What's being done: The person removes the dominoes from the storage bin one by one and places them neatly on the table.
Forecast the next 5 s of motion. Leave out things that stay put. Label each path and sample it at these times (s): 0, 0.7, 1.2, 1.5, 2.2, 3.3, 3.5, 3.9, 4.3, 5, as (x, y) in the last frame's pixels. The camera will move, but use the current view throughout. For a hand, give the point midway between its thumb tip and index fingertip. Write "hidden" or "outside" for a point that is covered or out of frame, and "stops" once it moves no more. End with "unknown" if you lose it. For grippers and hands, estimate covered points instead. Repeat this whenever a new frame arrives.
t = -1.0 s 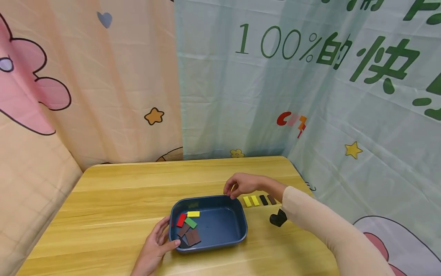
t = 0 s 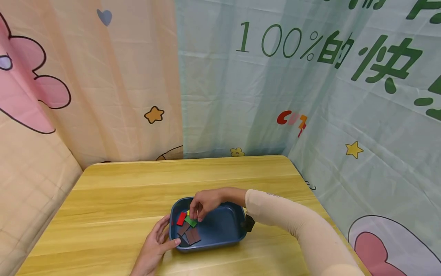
brown domino: (196, 235) (196, 235) (197, 236) (196, 232) (205, 215) (245, 201) (252, 203) (254, 215) stops
right hand: (192, 221) (193, 234) (193, 235) (192, 233) (198, 214) (242, 197) (248, 201) (251, 211) stops

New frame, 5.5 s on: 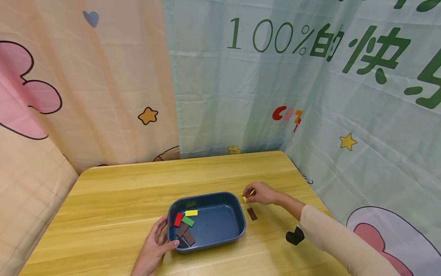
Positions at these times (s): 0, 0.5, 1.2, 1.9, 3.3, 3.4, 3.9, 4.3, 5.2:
brown domino: (189, 238) (189, 238) (189, 238) (189, 238) (190, 230) (191, 226) (202, 212) (211, 206) (242, 198)
right hand: (243, 200) (229, 198) (204, 205) (185, 226) (190, 232) (193, 227) (203, 215) (212, 210) (244, 202)

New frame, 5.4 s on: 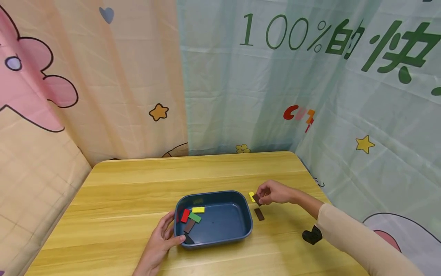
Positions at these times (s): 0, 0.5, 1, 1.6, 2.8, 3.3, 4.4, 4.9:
brown domino: (258, 199) (269, 208) (268, 213) stops
right hand: (258, 203) (269, 212) (270, 217) (269, 216) (236, 197) (217, 202) (186, 221) (188, 227)

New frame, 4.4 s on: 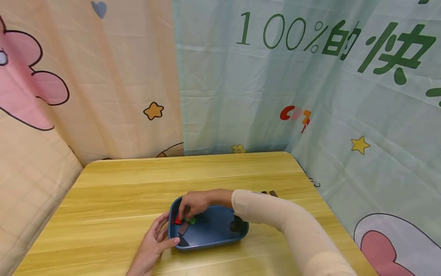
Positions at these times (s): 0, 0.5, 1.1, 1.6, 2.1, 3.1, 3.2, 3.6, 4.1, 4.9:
brown domino: (183, 228) (184, 227) (190, 218) (205, 207) (217, 204) (234, 198) (236, 197) (247, 196) (261, 200) (273, 213)
right hand: (181, 223) (183, 229) (191, 218) (206, 209) (218, 207) (236, 201) (237, 201) (248, 199) (261, 204) (273, 216)

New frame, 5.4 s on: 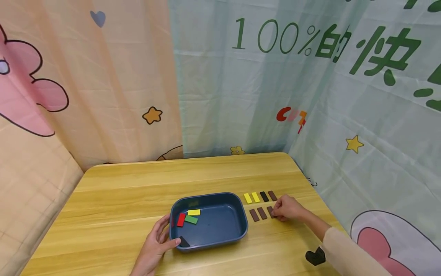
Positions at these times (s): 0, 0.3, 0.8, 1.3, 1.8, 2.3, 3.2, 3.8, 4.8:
black domino: (184, 242) (184, 242) (184, 242) (184, 242) (184, 242) (184, 242) (183, 241) (184, 238) (199, 212)
right hand: (273, 216) (273, 216) (270, 206) (251, 197) (222, 204) (199, 224) (180, 241) (181, 236) (197, 213)

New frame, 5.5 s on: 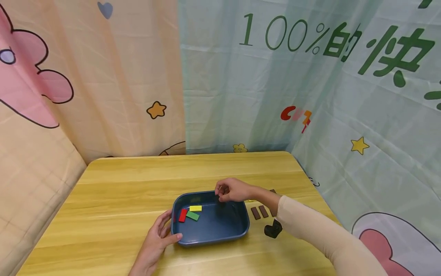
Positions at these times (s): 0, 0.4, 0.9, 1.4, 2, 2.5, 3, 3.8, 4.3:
black domino: (220, 201) (231, 198) (246, 196) (264, 195) (281, 206) stops
right hand: (216, 199) (227, 197) (243, 193) (262, 193) (279, 204) (280, 208) (281, 207) (266, 192) (244, 190)

